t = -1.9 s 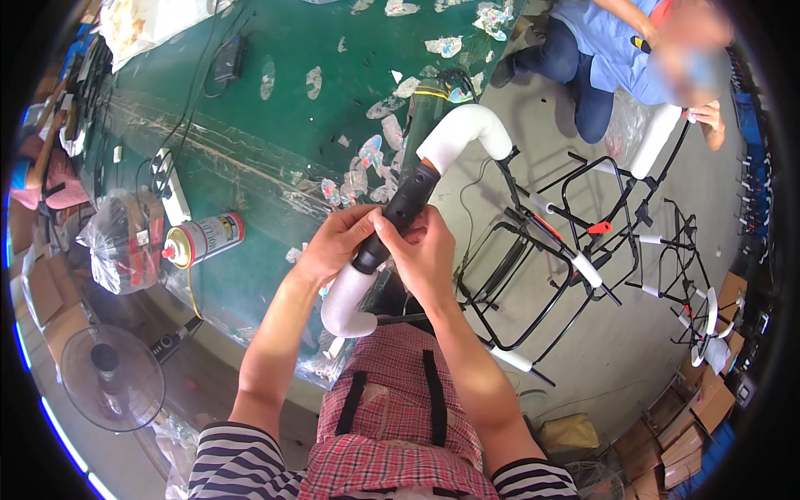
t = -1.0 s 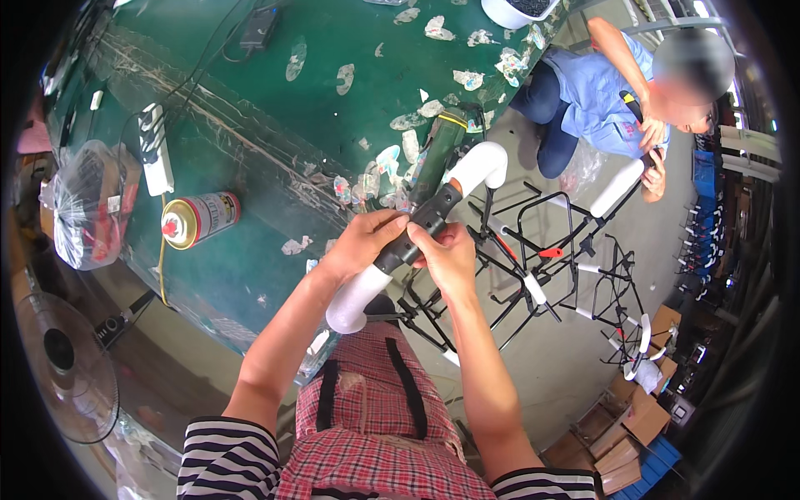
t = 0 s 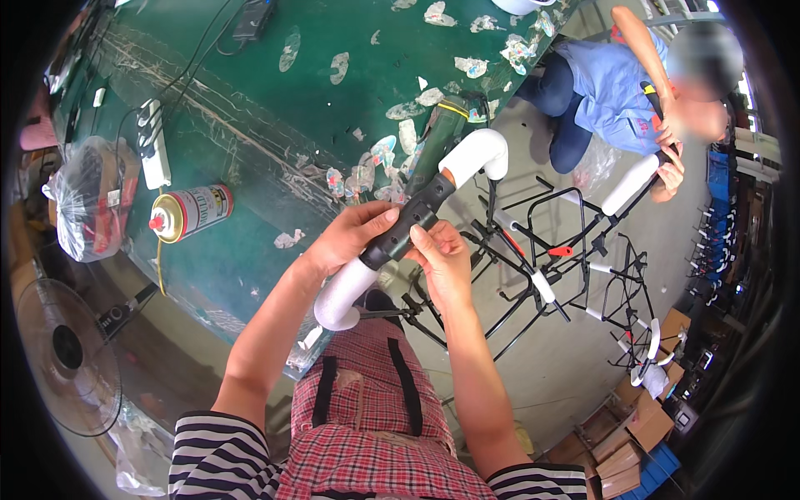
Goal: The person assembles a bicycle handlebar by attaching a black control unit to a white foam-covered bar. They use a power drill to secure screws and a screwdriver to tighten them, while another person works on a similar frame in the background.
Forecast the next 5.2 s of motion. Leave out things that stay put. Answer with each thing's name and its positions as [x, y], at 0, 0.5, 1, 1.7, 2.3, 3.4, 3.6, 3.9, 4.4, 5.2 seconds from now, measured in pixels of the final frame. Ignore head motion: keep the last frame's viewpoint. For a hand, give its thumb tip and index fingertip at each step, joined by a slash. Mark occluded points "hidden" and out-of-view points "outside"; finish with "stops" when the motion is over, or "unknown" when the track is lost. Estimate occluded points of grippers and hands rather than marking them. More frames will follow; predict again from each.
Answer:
black plastic handle cover: [410, 221] [411, 215] [383, 216] [293, 178] stops
small black pin: hidden hidden hidden hidden hidden [270, 232] [267, 218] [291, 230] stops
small black plastic button: hidden hidden hidden hidden hidden hidden hidden [390, 308] [328, 298] hidden
left hand: [397, 218]/[403, 213] [399, 245]/[404, 200] [389, 236]/[373, 190] [330, 209]/[316, 179] [375, 250]/[373, 221] [268, 243]/[265, 237] [264, 224]/[258, 218] [352, 309]/[347, 290] [337, 309]/[333, 294] [371, 234]/[366, 217]
right hand: [417, 229]/[416, 231] [438, 223]/[413, 226] [417, 221]/[401, 217] [405, 225]/[404, 221] [413, 234]/[410, 230] [387, 302]/[372, 288] [401, 301]/[389, 284] [404, 303]/[392, 284] [372, 327]/[366, 293] [413, 245]/[406, 221]

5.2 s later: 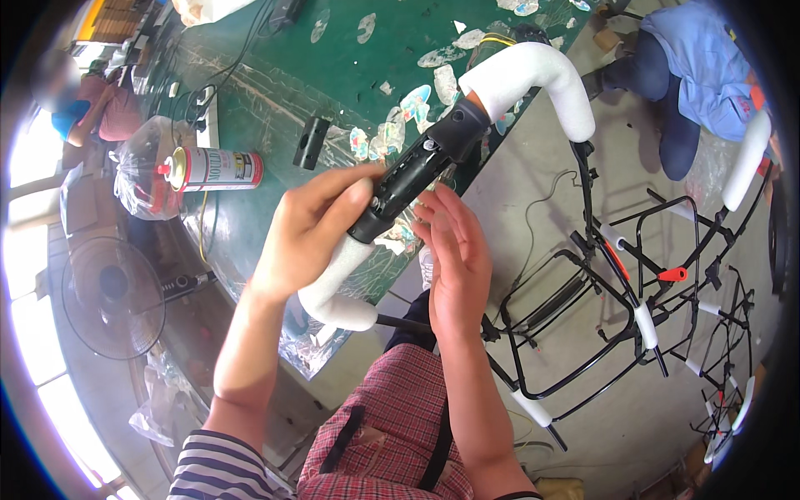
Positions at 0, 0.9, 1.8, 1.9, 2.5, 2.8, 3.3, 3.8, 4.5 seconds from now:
black tube frame with white foam-covered handlebar: [411, 174] [405, 175] [413, 174] [411, 174] [411, 177] [411, 177] [410, 176] [412, 177] [432, 211]
left hand: [365, 189]/[372, 174] [388, 164]/[393, 165] [367, 235]/[361, 211] [372, 260]/[358, 219] [376, 272]/[358, 219] [374, 273]/[361, 224] [373, 273]/[362, 222] [376, 274]/[365, 227] [379, 319]/[373, 280]
right hand: [438, 217]/[439, 188] [415, 186]/[411, 166] [441, 167]/[406, 140] [451, 155]/[399, 131] [401, 126]/[394, 147] [427, 138]/[412, 170] [401, 128]/[396, 149] [418, 133]/[416, 169] [431, 169]/[430, 213]

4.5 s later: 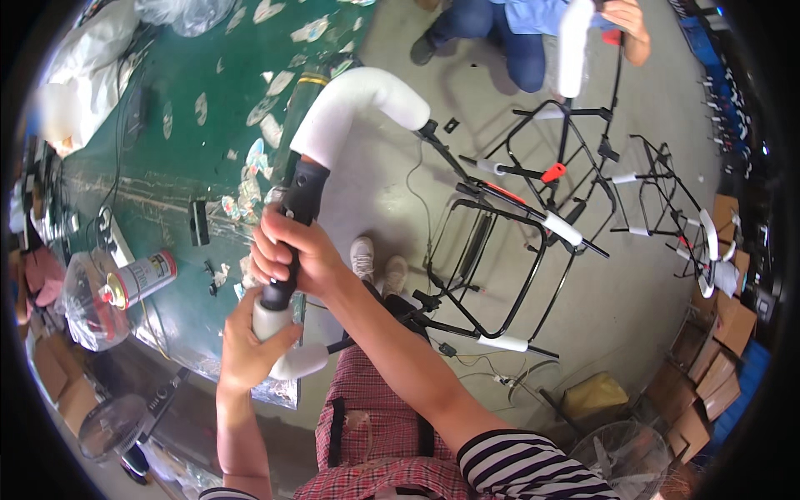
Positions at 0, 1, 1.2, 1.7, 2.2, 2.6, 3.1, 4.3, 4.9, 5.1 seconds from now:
black tube frame with white foam-covered handlebar: [290, 237] [378, 286] [360, 276] [355, 272] [336, 264] [312, 254] [324, 264] [320, 301] [289, 260] [289, 266]
green electric screwdriver: [299, 115] [299, 115] [299, 115] [299, 115] [299, 115] [299, 115] [311, 125] [423, 67] [328, 33] [328, 38]
left hand: [299, 328]/[283, 303] [367, 394]/[357, 356] [357, 383]/[344, 343] [353, 380]/[343, 340] [337, 368]/[326, 329] [256, 264]/[270, 254] [312, 165]/[290, 138] [454, 86]/[442, 79] [375, 43]/[363, 42] [364, 43]/[351, 43]
right hand: [269, 214]/[286, 241] [360, 276]/[374, 301] [327, 251]/[346, 283] [329, 259]/[345, 283] [298, 235]/[319, 258] [289, 227]/[298, 243] [304, 245]/[313, 256] [297, 292]/[309, 305] [271, 248]/[287, 269] [272, 258]/[281, 270]

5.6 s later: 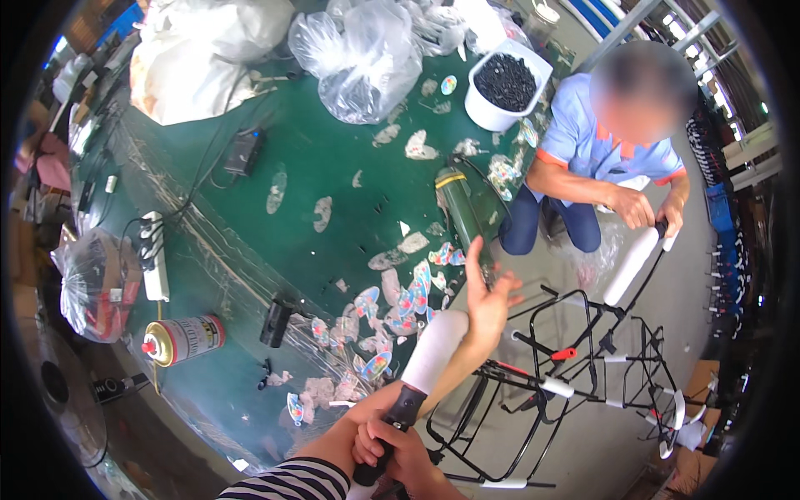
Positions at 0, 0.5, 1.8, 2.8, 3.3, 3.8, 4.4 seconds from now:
black tube frame with white foam-covered handlebar: [388, 437] [394, 431] [351, 398] stops
left hand: [513, 271]/[490, 244] [495, 263]/[475, 236] [309, 452]/[301, 419] [288, 421]/[282, 409] [288, 413]/[285, 404] [296, 415]/[284, 402] [295, 410]/[285, 401]
right hand: [374, 422]/[379, 439] [386, 413]/[389, 432] [349, 385]/[344, 389] [383, 400]/[338, 368] [382, 404]/[332, 365] [380, 394]/[346, 365] [346, 381]/[348, 388]

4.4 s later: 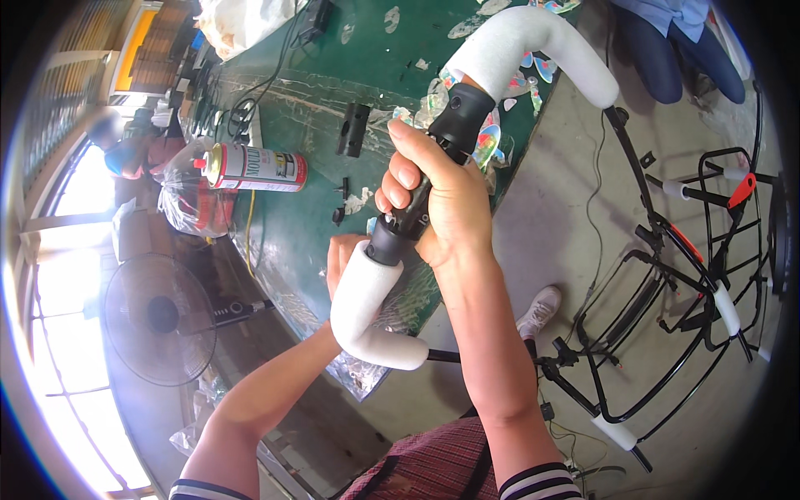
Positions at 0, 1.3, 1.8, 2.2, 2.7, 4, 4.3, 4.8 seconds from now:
right hand: [398, 125]/[410, 149] [450, 182]/[404, 142] [429, 162]/[407, 145] [432, 165]/[408, 154] [454, 158]/[407, 139] [424, 154]/[414, 157] [422, 156]/[419, 174] [405, 145]/[410, 165]

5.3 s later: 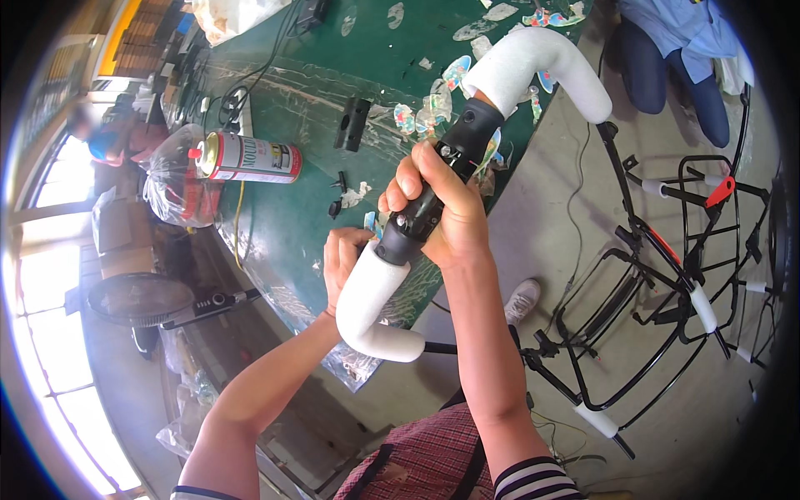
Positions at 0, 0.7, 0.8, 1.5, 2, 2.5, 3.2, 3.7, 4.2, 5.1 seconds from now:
black tube frame with white foam-covered handlebar: [434, 190] [436, 188] [435, 188] [438, 190] [428, 180] [441, 196] [425, 175] [441, 196] [425, 176] [425, 183]
left hand: [394, 260]/[369, 241] [383, 260]/[369, 243] [384, 261]/[369, 243] [375, 261]/[371, 241] [377, 265]/[374, 244] [377, 268]/[375, 246] [376, 269]/[375, 246] [377, 269]/[375, 246] [376, 269]/[374, 247] [378, 263]/[375, 244]
right hand: [427, 144]/[425, 170] [418, 141]/[426, 160] [417, 141]/[426, 160] [447, 148]/[432, 170] [431, 165]/[437, 176] [426, 176]/[444, 178] [427, 158]/[438, 177] [423, 179]/[443, 183] [422, 166]/[432, 175] [437, 151]/[445, 169]

